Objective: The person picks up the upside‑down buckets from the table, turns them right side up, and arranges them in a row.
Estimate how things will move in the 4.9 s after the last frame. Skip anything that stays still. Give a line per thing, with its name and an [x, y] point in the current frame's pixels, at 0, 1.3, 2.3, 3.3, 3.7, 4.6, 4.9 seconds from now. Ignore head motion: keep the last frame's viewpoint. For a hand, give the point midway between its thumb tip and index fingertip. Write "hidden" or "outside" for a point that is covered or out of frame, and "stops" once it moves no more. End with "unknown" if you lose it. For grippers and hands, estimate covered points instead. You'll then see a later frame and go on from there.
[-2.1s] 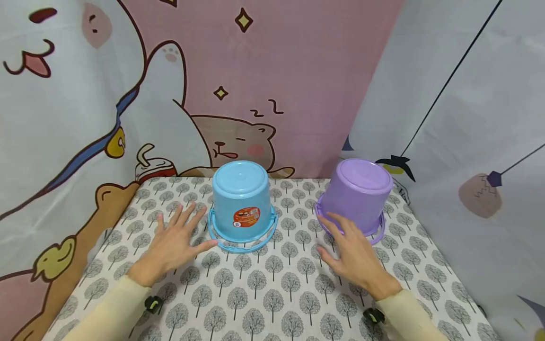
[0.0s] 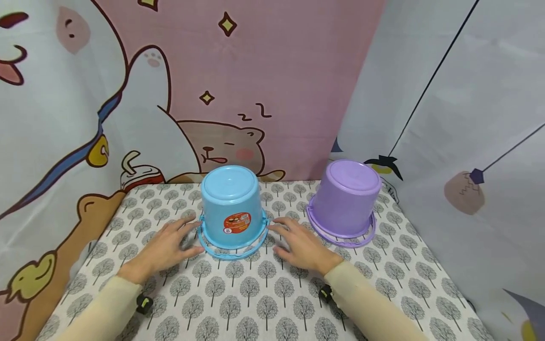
left hand: [208, 236] [209, 240] [213, 245] stops

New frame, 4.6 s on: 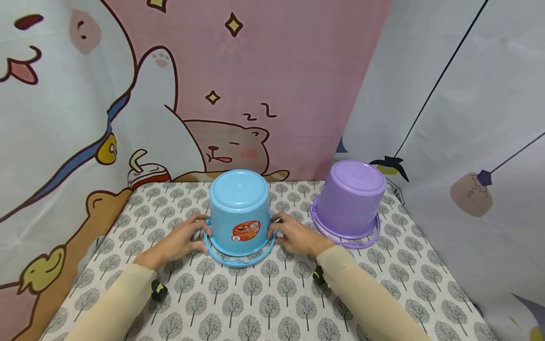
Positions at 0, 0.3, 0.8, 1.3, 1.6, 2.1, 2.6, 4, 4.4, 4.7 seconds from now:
blue plastic bucket: [240, 214] [239, 215] [241, 214] [241, 213] [240, 210] [241, 209] [243, 203] [246, 186] [248, 197] [248, 201]
left hand: [215, 245] [215, 246] [216, 237] [214, 245] [215, 244] [214, 240] [214, 229] [214, 211] [216, 205] [216, 200]
right hand: [279, 242] [280, 243] [281, 245] [282, 245] [282, 241] [280, 237] [280, 233] [287, 214] [290, 207] [292, 202]

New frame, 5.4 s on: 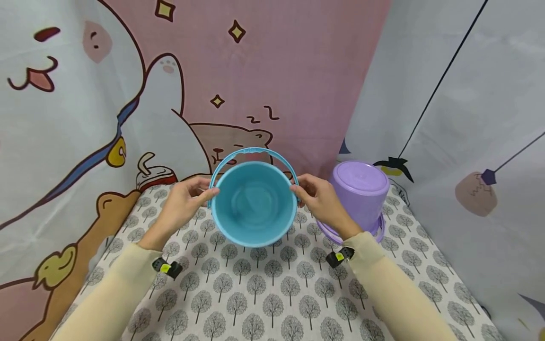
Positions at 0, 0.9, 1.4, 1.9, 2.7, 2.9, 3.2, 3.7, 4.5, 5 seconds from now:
blue plastic bucket: [255, 203] [245, 205] [239, 203] [230, 205] stops
left hand: [224, 189] [215, 174] [209, 174] [202, 176] [200, 179] [198, 181] [196, 183] [194, 186] [197, 185] [229, 203]
right hand: [296, 187] [286, 172] [278, 172] [271, 175] [270, 179] [270, 181] [271, 185] [278, 190] [297, 205] [311, 217]

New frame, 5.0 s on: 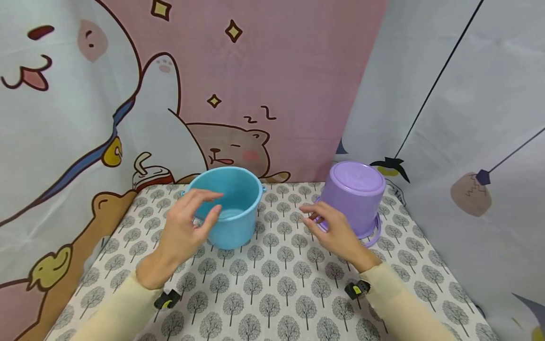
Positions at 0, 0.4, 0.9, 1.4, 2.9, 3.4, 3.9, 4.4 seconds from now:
left hand: [226, 203] [261, 227] [286, 239] [295, 238] [319, 223] [325, 222] stops
right hand: [308, 217] [328, 224] [351, 229] [366, 227] [383, 217] [380, 218] [379, 220] [387, 223]

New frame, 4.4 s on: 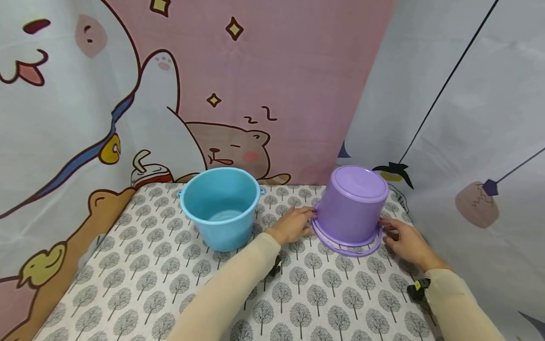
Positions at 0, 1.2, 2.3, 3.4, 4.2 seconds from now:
purple plastic bucket: [351, 207] [350, 207] [350, 205] [349, 197] [351, 194]
left hand: [322, 225] [321, 224] [322, 223] [321, 219] [324, 212]
right hand: [388, 230] [385, 233] [385, 232] [390, 225] [399, 214]

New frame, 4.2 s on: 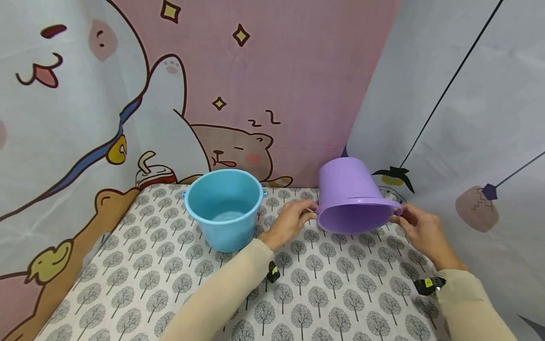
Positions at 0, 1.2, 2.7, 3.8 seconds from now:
purple plastic bucket: [353, 197] [347, 205] [320, 213] [317, 212]
left hand: [325, 214] [315, 198] [287, 196] [288, 204]
right hand: [400, 217] [392, 199] [362, 194] [363, 195]

